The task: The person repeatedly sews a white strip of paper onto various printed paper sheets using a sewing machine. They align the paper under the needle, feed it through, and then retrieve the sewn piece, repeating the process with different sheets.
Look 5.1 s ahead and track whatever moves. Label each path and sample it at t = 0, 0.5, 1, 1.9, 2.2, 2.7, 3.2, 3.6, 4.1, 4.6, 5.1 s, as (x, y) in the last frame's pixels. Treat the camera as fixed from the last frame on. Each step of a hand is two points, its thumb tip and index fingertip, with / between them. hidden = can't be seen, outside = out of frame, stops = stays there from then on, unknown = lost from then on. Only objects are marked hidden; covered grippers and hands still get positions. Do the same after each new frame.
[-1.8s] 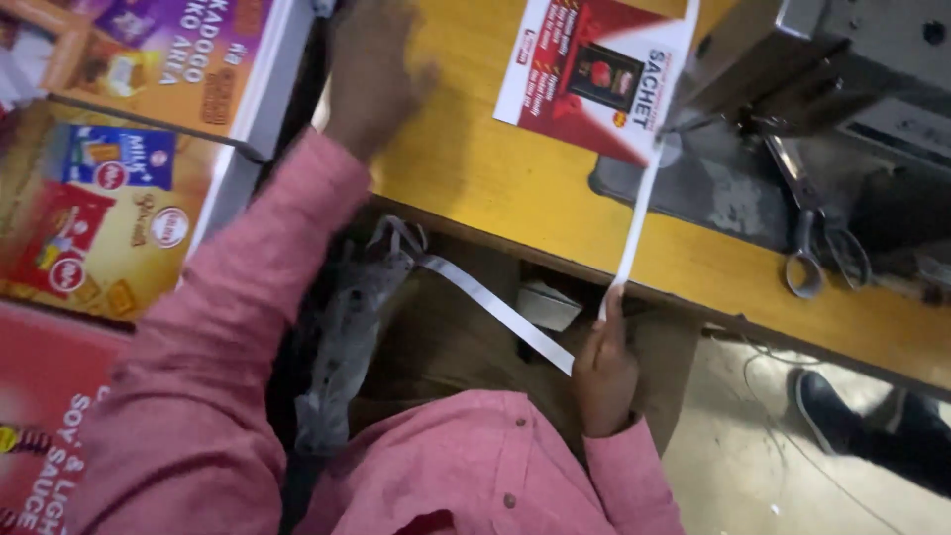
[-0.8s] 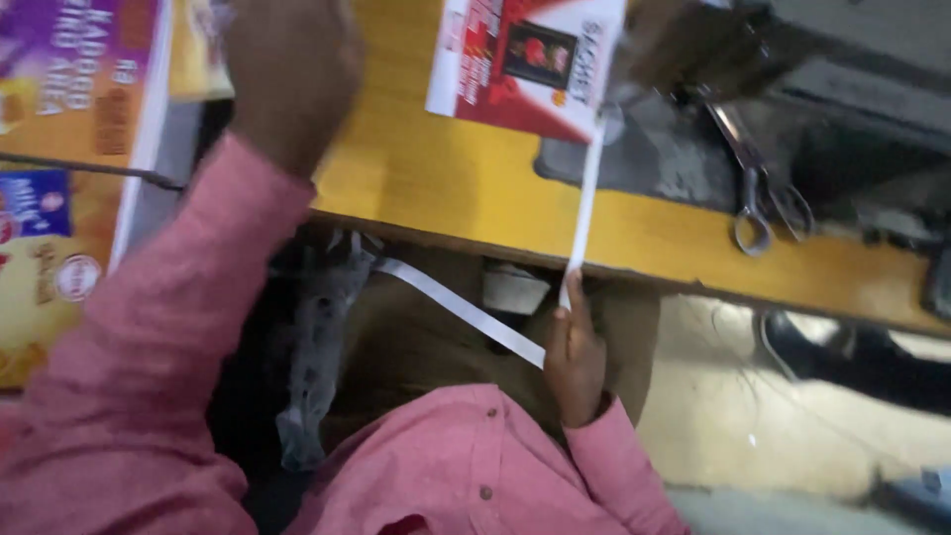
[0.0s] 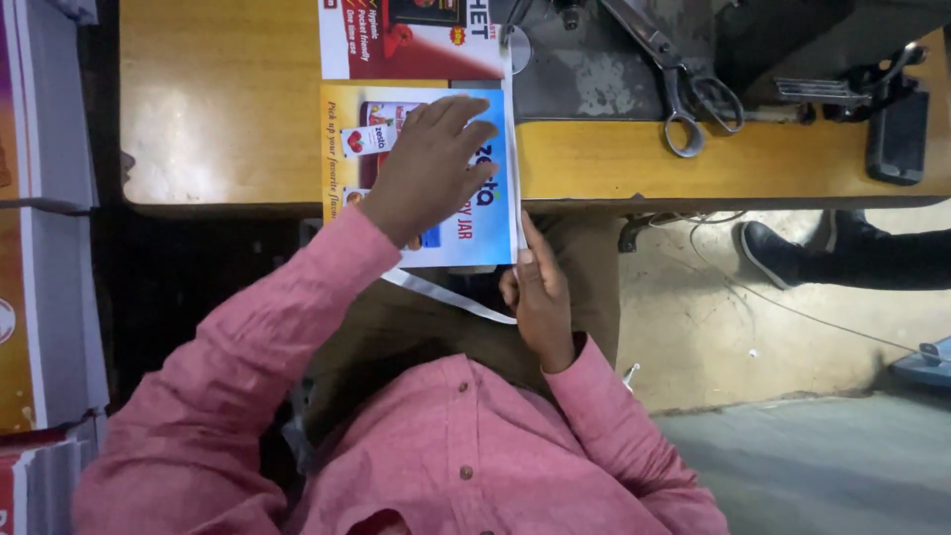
long white strip: (519, 201) (513, 198) (511, 200) (509, 147) (508, 167) (509, 163) (507, 115) (504, 78) (504, 69) (508, 174) (513, 181)
red and white Sachet sheet: (413, 30) (413, 30) (413, 30) (400, 4) hidden hidden hidden hidden hidden hidden hidden
blue and yellow Zesta jam sheet: (416, 174) (415, 180) (413, 173) (409, 101) (408, 93) (407, 84) (405, 35) (399, 8) outside outside outside
left hand: (492, 164)/(494, 132) (504, 174)/(518, 125) (524, 186)/(510, 144) (511, 127)/(506, 87) (511, 133)/(500, 112) (509, 179)/(502, 146) (487, 128)/(494, 127) (485, 89)/(496, 83) (489, 73)/(491, 70) (515, 134)/(508, 110) (426, 163)/(417, 133)
right hand: (525, 250)/(520, 209) (516, 259)/(521, 217) (515, 255)/(509, 208) (512, 202)/(512, 162) (510, 227)/(512, 187) (518, 237)/(510, 192) (515, 168)/(509, 143) (513, 121)/(504, 91) (509, 103)/(499, 77) (512, 246)/(514, 201) (511, 263)/(509, 217)

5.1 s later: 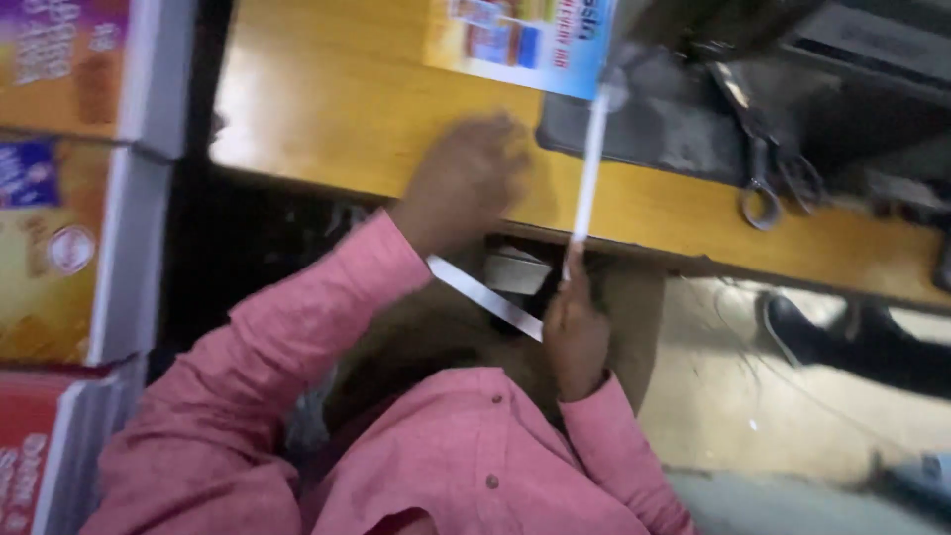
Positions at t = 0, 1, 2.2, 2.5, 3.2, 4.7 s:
purple and orange Kadogo sheet: (52, 59) (201, 61) (503, 189) (507, 189) (503, 200) (505, 157)
left hand: (509, 182)/(506, 152) (270, 103)/(272, 109) (569, 207)/(582, 175) (580, 216)/(589, 181) (592, 209)/(613, 164) (589, 195)/(591, 155)
right hand: (564, 294)/(573, 250) (563, 294)/(571, 252) (578, 291)/(585, 251) (581, 290)/(586, 247) (576, 275)/(583, 236) (577, 252)/(587, 218)

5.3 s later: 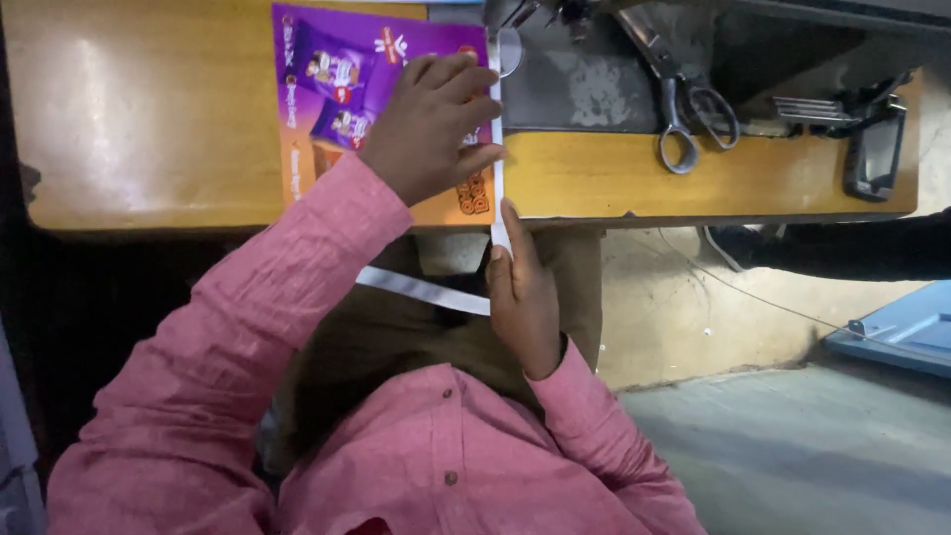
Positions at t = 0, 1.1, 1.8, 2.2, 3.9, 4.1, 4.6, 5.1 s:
long white strip: (498, 186) (496, 155) (493, 81) (499, 74) (501, 197) stops
purple and orange Kadogo sheet: (386, 119) (381, 59) (376, 13) outside outside stops
left hand: (504, 157)/(495, 122) (480, 180)/(487, 172) (480, 89)/(489, 85) (489, 109)/(493, 97) outside outside/(525, 534) (82, 254)/outside outside
right hand: (500, 252)/(507, 207) (508, 210)/(496, 172) (505, 132)/(489, 95) (495, 133)/(500, 123) (506, 268)/(505, 222) stops

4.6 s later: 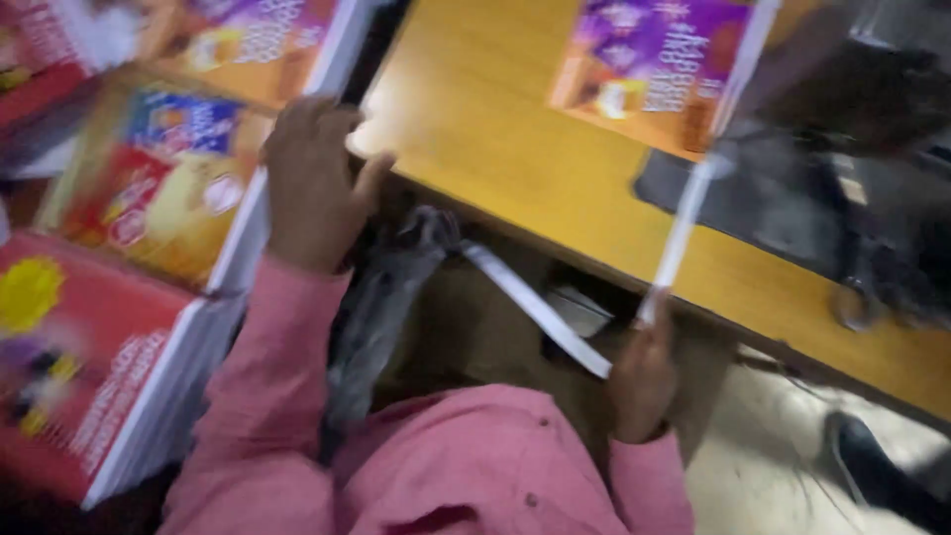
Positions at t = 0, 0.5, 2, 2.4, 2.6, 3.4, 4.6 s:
golden biscuit advert sheet: (156, 178) (156, 178) (149, 172) (99, 136) (248, 158) (590, 227) (597, 212)
left hand: (393, 157)/(357, 119) (319, 100)/(301, 82) (257, 219)/(220, 198) (120, 182)/(134, 181) (279, 152)/(292, 131) (664, 264)/(660, 253) (677, 254)/(690, 217)
right hand: (643, 327)/(662, 293) (639, 324)/(662, 291) (634, 325)/(660, 292) (636, 327)/(661, 293) (639, 327)/(664, 292) (668, 329)/(669, 292) (649, 328)/(663, 294)

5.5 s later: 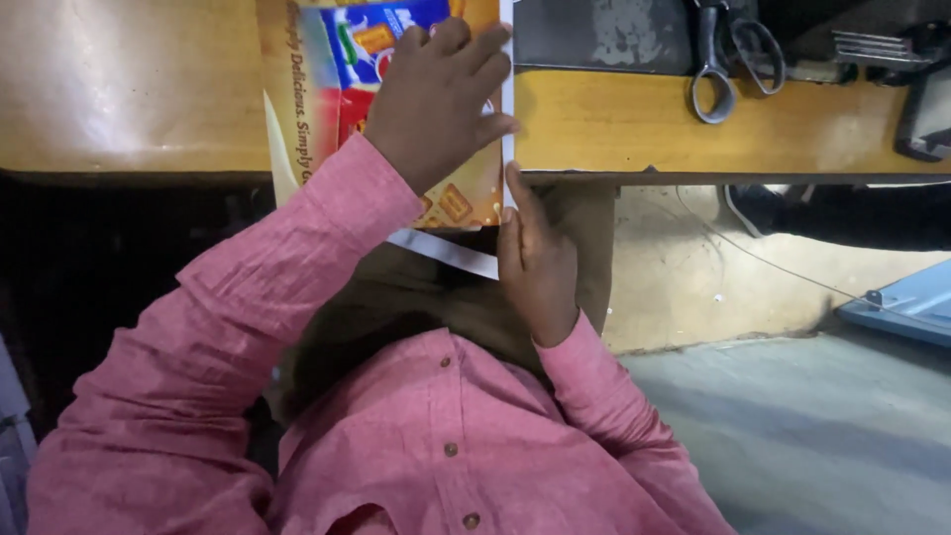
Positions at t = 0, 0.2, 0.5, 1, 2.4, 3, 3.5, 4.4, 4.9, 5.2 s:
long white strip: (508, 149) (507, 126) (504, 105) (504, 147) (506, 15) (508, 149) (504, 167) (502, 161) (514, 177) (513, 162)
golden biscuit advert sheet: (386, 111) (381, 85) (377, 63) (376, 68) outside outside stops
red soy sauce advert sheet: outside outside outside outside outside outside outside outside (346, 122) (363, 108)
left hand: (518, 117)/(497, 68) (515, 94)/(492, 48) (511, 68)/(481, 38) (519, 122)/(496, 68) (486, 31)/(493, 27) (508, 175)/(513, 138) (70, 420)/outside outside (499, 56)/(497, 37) (474, 123)/(487, 80)
right hand: (510, 216)/(511, 170) (510, 194)/(511, 148) (509, 174)/(510, 125) (505, 226)/(507, 177) (515, 74)/(502, 30) (506, 219)/(501, 171) (506, 244)/(509, 200) (506, 243)/(511, 193) (514, 235)/(516, 180) (513, 241)/(521, 187)

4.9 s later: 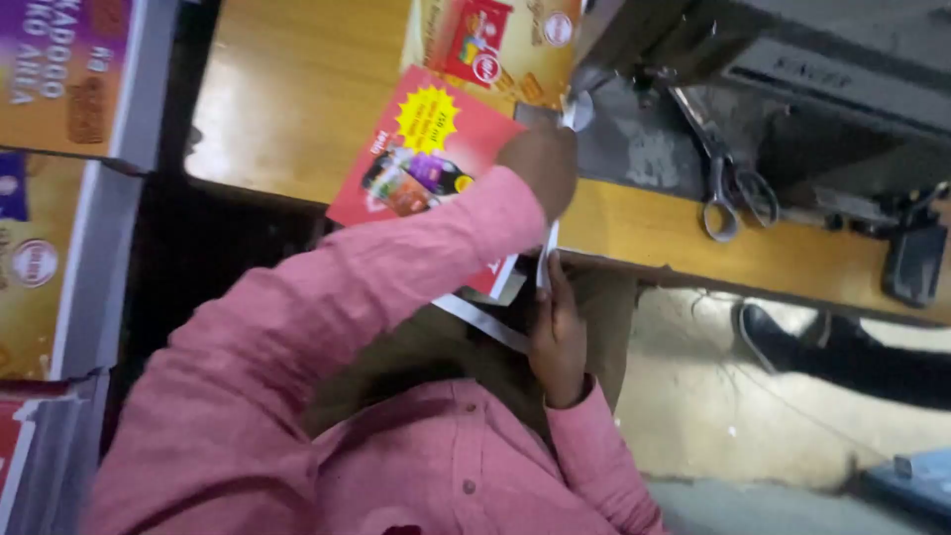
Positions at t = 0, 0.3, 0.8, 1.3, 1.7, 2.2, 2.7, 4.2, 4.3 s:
long white strip: (551, 238) (552, 227) (552, 230) (557, 235) (555, 234) (549, 235) (550, 236) (567, 132) (567, 127)
red soy sauce advert sheet: (431, 178) (448, 168) (456, 192) (465, 186) (466, 181) (465, 174) (467, 168) (479, 79) (479, 78)
left hand: (552, 153)/(552, 141) (526, 194)/(541, 166) (539, 218)/(541, 176) (542, 204)/(544, 162) (546, 196)/(546, 153) (550, 195)/(564, 175) (560, 229)/(558, 181) (547, 137)/(558, 137) (546, 131)/(557, 132)
right hand: (545, 283)/(552, 242) (543, 288)/(555, 249) (550, 283)/(556, 248) (554, 282)/(559, 246) (547, 288)/(558, 252) (535, 299)/(548, 258) (539, 294)/(552, 252) (571, 164)/(563, 142) (570, 160)/(563, 140)

